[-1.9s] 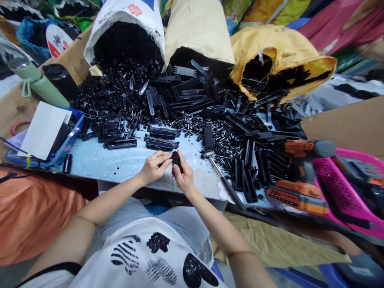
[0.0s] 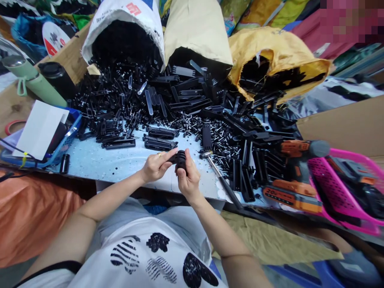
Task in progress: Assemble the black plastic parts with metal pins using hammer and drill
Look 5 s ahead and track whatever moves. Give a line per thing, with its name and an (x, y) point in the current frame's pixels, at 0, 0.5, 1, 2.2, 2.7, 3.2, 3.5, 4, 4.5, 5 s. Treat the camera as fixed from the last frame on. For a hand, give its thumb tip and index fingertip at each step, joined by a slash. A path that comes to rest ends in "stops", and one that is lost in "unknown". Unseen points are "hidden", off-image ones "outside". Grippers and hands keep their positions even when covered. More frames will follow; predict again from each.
black plastic bar with hinged arm: (179, 159) (175, 152) (164, 158) (168, 172) (168, 172) (168, 172) (166, 171) (158, 169) (154, 170) (155, 169)
black plastic forked bar: hidden hidden hidden hidden hidden hidden hidden (219, 130) (180, 181) (182, 182)
black plastic channel bar: hidden hidden hidden hidden hidden (244, 112) (191, 157) stops
left hand: (172, 165)/(179, 149) (166, 157)/(172, 142) (162, 163)/(160, 151) unknown
right hand: (179, 169)/(186, 147) (175, 162)/(182, 141) (167, 161)/(163, 150) (226, 92)/(233, 94) unknown

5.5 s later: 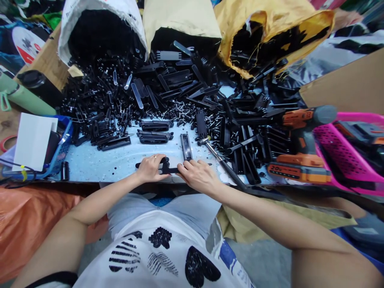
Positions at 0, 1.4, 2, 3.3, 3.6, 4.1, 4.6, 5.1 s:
small hammer with black grip: (222, 161) (221, 161) (216, 163) (212, 162) (214, 165) stops
black plastic bar with hinged arm: (152, 165) (153, 160) (152, 161) (149, 161) (145, 164) (151, 166) (162, 169) (162, 169)
black plastic forked bar: (180, 170) (179, 165) (178, 164) (178, 165) (175, 170) (179, 169) (182, 180) (182, 180)
left hand: (170, 175)/(166, 158) (189, 164)/(191, 160) (188, 163)/(189, 161) (162, 160)/(158, 159) (165, 176)/(162, 159) (171, 173)/(168, 159) (182, 122)/(184, 125) (156, 137)/(157, 134)
right hand: (179, 172)/(181, 170) (220, 165)/(222, 163) (217, 168)/(215, 165) (197, 165)/(201, 156) (172, 172)/(178, 168) (181, 172)/(188, 168) (196, 154)/(194, 150) (191, 129)/(189, 128)

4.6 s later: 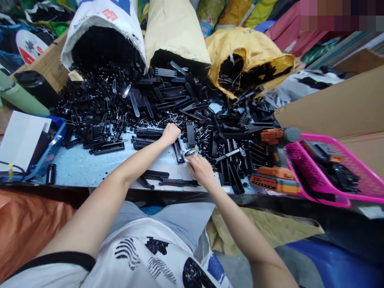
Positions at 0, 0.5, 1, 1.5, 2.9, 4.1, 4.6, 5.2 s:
black plastic bar with hinged arm: (154, 174) (154, 174) (154, 174) (149, 174) (154, 172) (143, 240) (143, 184) (169, 244)
black plastic forked bar: (179, 183) (179, 183) (179, 183) (179, 183) (173, 179) (165, 248) (163, 187) (175, 254)
left hand: (175, 132)/(177, 134) (149, 144)/(151, 141) (174, 139)/(176, 140) (136, 163)/(136, 160) (161, 182)/(161, 167) (136, 218)/(144, 229) (147, 178)/(138, 181) (157, 256)/(170, 218)
right hand: (186, 162)/(184, 159) (182, 139)/(181, 138) (172, 171)/(174, 172) (168, 176)/(168, 178) (171, 182)/(180, 179) (173, 229)/(172, 229) (163, 184)/(173, 185) (174, 198)/(164, 182)

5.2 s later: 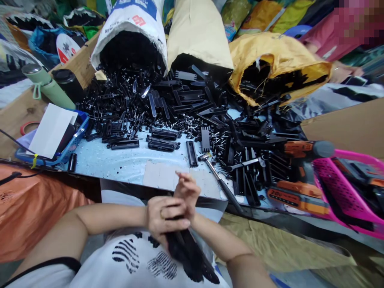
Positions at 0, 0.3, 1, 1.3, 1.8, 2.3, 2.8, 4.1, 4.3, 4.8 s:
black plastic bar with hinged arm: (183, 244) (164, 162) (160, 151) stops
black plastic forked bar: (191, 254) (167, 165) (160, 152) hidden hidden hidden hidden hidden hidden hidden
black plastic channel bar: (191, 154) (191, 151) (170, 173) (172, 164) (176, 159) (170, 174) (166, 169) (167, 170) (172, 173) (172, 173)
small black plastic link arm: hidden hidden (126, 131) (155, 155) (167, 160) (157, 169) hidden hidden (159, 181) (159, 181)
black plastic forked bar: hidden hidden hidden hidden hidden hidden (199, 168) (194, 179) (188, 182) (194, 182)
left hand: (171, 254)/(185, 219) (171, 167)/(174, 158) (133, 132)/(130, 131) (159, 157)/(159, 152) (167, 163)/(170, 155) (160, 167)/(161, 154) (167, 172)/(171, 167) (189, 172)/(188, 161) (193, 138)/(195, 136) (195, 138)/(195, 138)
right hand: (191, 200)/(182, 183) (189, 152)/(196, 145) (171, 180)/(172, 169) (171, 156)/(169, 146) (175, 164)/(171, 150) (199, 162)/(200, 152) (202, 172)/(201, 167) (187, 182)/(190, 177) (189, 185)/(190, 178) (203, 126)/(204, 123)

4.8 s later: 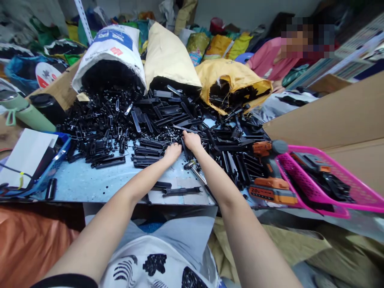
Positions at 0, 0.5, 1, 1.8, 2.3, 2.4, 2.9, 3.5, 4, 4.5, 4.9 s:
small hammer with black grip: (202, 180) (202, 180) (202, 180) (202, 180) (202, 180) (202, 180) (202, 180) (202, 180) (202, 180) (201, 183) (210, 179)
black plastic channel bar: (161, 186) (161, 186) (161, 186) (155, 184) (155, 184) (154, 184) (155, 185) (155, 184) (155, 185) (153, 181) (152, 182)
black plastic forked bar: (182, 191) (182, 191) (182, 191) (182, 191) (182, 191) (182, 191) (182, 191) (177, 187) (176, 187) (176, 183) (176, 183)
black plastic pronged bar: (185, 148) (179, 162) stops
left hand: (177, 148)/(178, 148) (175, 146)/(176, 145) (173, 143)/(173, 144) (171, 142)/(169, 142) (142, 177)/(139, 180) (144, 179)/(139, 181) (146, 194)/(142, 195) (167, 193)/(164, 181) (162, 199)/(165, 186) (151, 183)/(158, 179) (150, 184)/(158, 180)
right hand: (183, 136)/(184, 134) (190, 141)/(190, 138) (185, 144)/(186, 142) (171, 184)/(168, 182) (171, 189)/(168, 181) (171, 189)/(167, 180) (147, 193)/(144, 182) (173, 192)/(168, 181) (177, 192)/(173, 178) (198, 181)/(203, 183) (209, 182)/(206, 186)

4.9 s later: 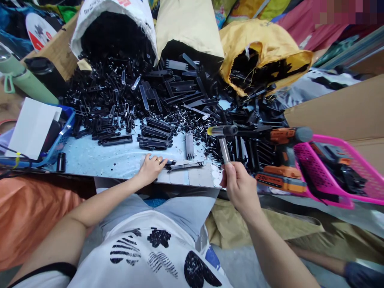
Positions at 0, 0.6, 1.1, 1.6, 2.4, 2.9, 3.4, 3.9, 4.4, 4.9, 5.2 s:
small hammer with black grip: (228, 162) (213, 162) (213, 159) stops
black plastic channel bar: (161, 162) (163, 162) (156, 163) (157, 157) (158, 147) stops
black plastic forked bar: (185, 166) (185, 166) (178, 169) (170, 161) (159, 150) stops
black plastic pronged bar: (190, 146) (190, 146) (190, 146) (190, 146) (174, 170) (177, 165) (177, 162) (173, 158) (164, 156) (167, 169) (159, 165)
small black plastic link arm: hidden hidden hidden hidden hidden (137, 138) (164, 156) (166, 157) (159, 158) hidden hidden
black plastic forked bar: hidden hidden hidden hidden hidden (196, 110) (196, 110) (196, 110) (196, 110) (199, 108) (201, 100)
left hand: (158, 165)/(167, 161) (162, 171)/(165, 163) (167, 166)/(158, 163) unknown
right hand: (224, 166)/(219, 170) (206, 166)/(208, 169) (181, 172)/(190, 169) (176, 197)/(161, 186) (180, 173)/(172, 171) (172, 159)/(171, 150) (175, 156)/(170, 145) (173, 162)/(171, 146) (163, 163)/(163, 147) (207, 109)/(206, 105) (199, 113)/(197, 111)

